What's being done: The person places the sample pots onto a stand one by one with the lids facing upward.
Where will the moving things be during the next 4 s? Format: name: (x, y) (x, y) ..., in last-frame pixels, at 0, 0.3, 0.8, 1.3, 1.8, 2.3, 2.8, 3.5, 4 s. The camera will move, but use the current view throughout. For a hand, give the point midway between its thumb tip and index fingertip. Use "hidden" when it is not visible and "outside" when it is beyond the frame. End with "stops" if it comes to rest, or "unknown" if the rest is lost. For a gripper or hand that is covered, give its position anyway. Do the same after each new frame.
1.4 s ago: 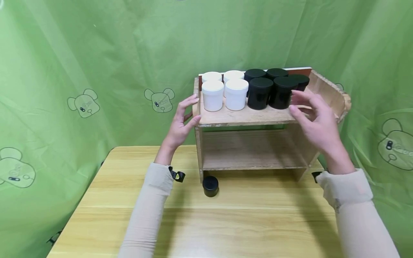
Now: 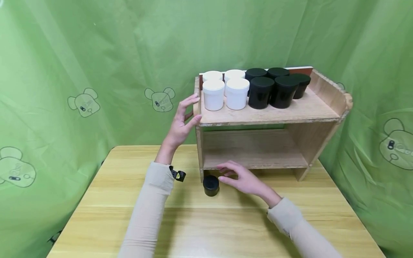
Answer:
small black sample pot: (211, 186) (211, 186) (211, 186) (211, 187) (212, 187) (216, 177) (221, 163) (247, 137) (280, 118)
right hand: (227, 171) (223, 178) (218, 182) (218, 183) (219, 182) (224, 174) (229, 159) (258, 134) (293, 114)

